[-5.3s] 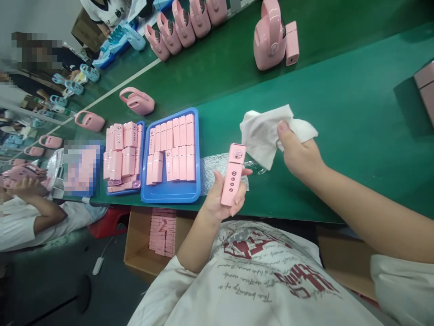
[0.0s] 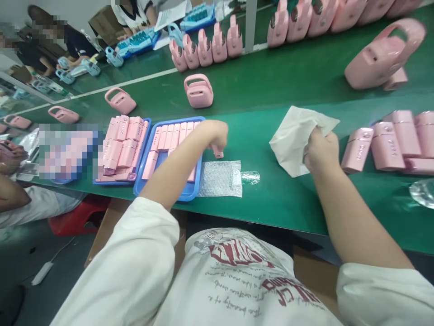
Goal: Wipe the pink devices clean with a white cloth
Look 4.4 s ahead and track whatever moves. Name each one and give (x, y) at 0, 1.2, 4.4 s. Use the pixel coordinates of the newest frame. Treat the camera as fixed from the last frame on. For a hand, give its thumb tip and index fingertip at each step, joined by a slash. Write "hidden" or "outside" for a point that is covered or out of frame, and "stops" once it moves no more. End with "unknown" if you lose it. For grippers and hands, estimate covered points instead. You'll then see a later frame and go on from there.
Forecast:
white cloth: (297, 138) (219, 72) (252, 135)
pink rectangular microphone: (218, 150) (163, 165) hidden
pink rectangular microphone: (150, 166) (150, 166) (178, 186)
left hand: (220, 156)/(216, 151) (154, 155)/(170, 161) (188, 196)/(182, 179)
right hand: (310, 124)/(304, 124) (224, 61)/(217, 67) (259, 136)/(257, 138)

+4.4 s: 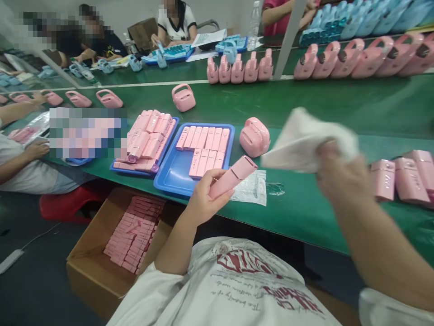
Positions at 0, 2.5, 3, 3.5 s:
white cloth: (305, 143) (350, 184) (310, 183) (254, 181)
pink rectangular microphone: (232, 177) (322, 182) (327, 183) (327, 183)
pink rectangular microphone: (195, 163) (195, 162) (202, 176) hidden
left hand: (231, 191)/(225, 173) (193, 169)/(193, 156) (200, 178)/(205, 175) unknown
right hand: (322, 144)/(304, 148) (331, 166)/(347, 174) unknown

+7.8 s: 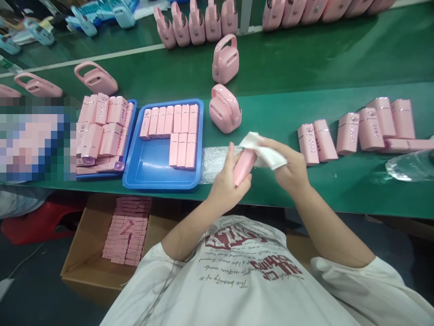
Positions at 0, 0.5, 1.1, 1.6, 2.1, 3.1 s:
white cloth: (263, 150) (343, 96) (323, 108) (302, 120) (239, 149) hidden
pink rectangular microphone: (243, 167) (303, 139) (308, 137) stops
pink speaker with handle: (226, 61) (226, 61) (247, 52) (229, 144) (221, 171) (220, 166)
left hand: (249, 175)/(235, 142) (317, 144)/(301, 132) (250, 50)/(243, 46) (234, 110)/(239, 117) (226, 155)/(234, 150) (228, 156)/(229, 140)
right hand: (267, 155)/(256, 145) (359, 92)/(359, 88) (323, 107)/(322, 107) (328, 101)/(305, 111) (242, 157)/(235, 139) unknown

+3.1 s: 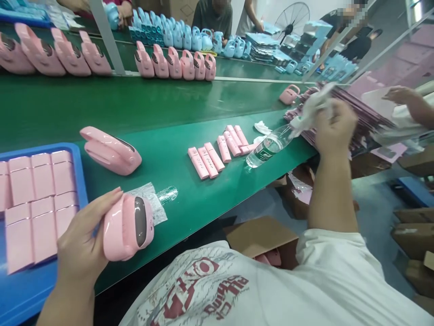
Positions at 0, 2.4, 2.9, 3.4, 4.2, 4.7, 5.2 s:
white cloth: (313, 109) hidden (313, 111) (210, 147) (130, 208) (131, 207) (141, 188)
pink speaker with handle: (129, 225) (132, 224) (130, 224) (138, 219) (125, 227) (122, 227) (130, 226)
clear plastic bottle with green label: (270, 147) hidden (244, 176) stops
left hand: (125, 216)/(122, 195) (112, 215)/(121, 196) unknown

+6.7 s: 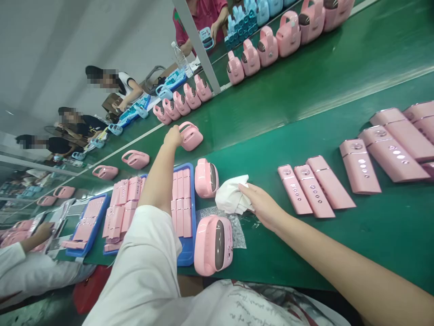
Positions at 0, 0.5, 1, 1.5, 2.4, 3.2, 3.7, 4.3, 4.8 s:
white cloth: (232, 195) (227, 205) (227, 213) (222, 217) (236, 236) (229, 281) (203, 284) (249, 226) (301, 223)
pink speaker with handle: (214, 244) (214, 244) (214, 244) (211, 243) (210, 251) (210, 291) (207, 245) (240, 247) (200, 250)
pink speaker with handle: (190, 137) (227, 156) (222, 177) (223, 173) stops
left hand: (181, 136)/(179, 129) (207, 147)/(215, 148) (210, 167)/(225, 166) (213, 264)/(195, 236) (187, 276)/(188, 256) (154, 301)/(184, 288) (192, 247)/(206, 236) (204, 238)/(214, 241) (168, 259)/(179, 244)
right hand: (234, 185)/(230, 190) (226, 196)/(226, 202) (227, 200)/(229, 203) (224, 231)/(224, 230) (234, 257)/(228, 241) (229, 308)/(220, 275) outside/(191, 320) (253, 249)/(246, 234) (286, 214)/(294, 196)

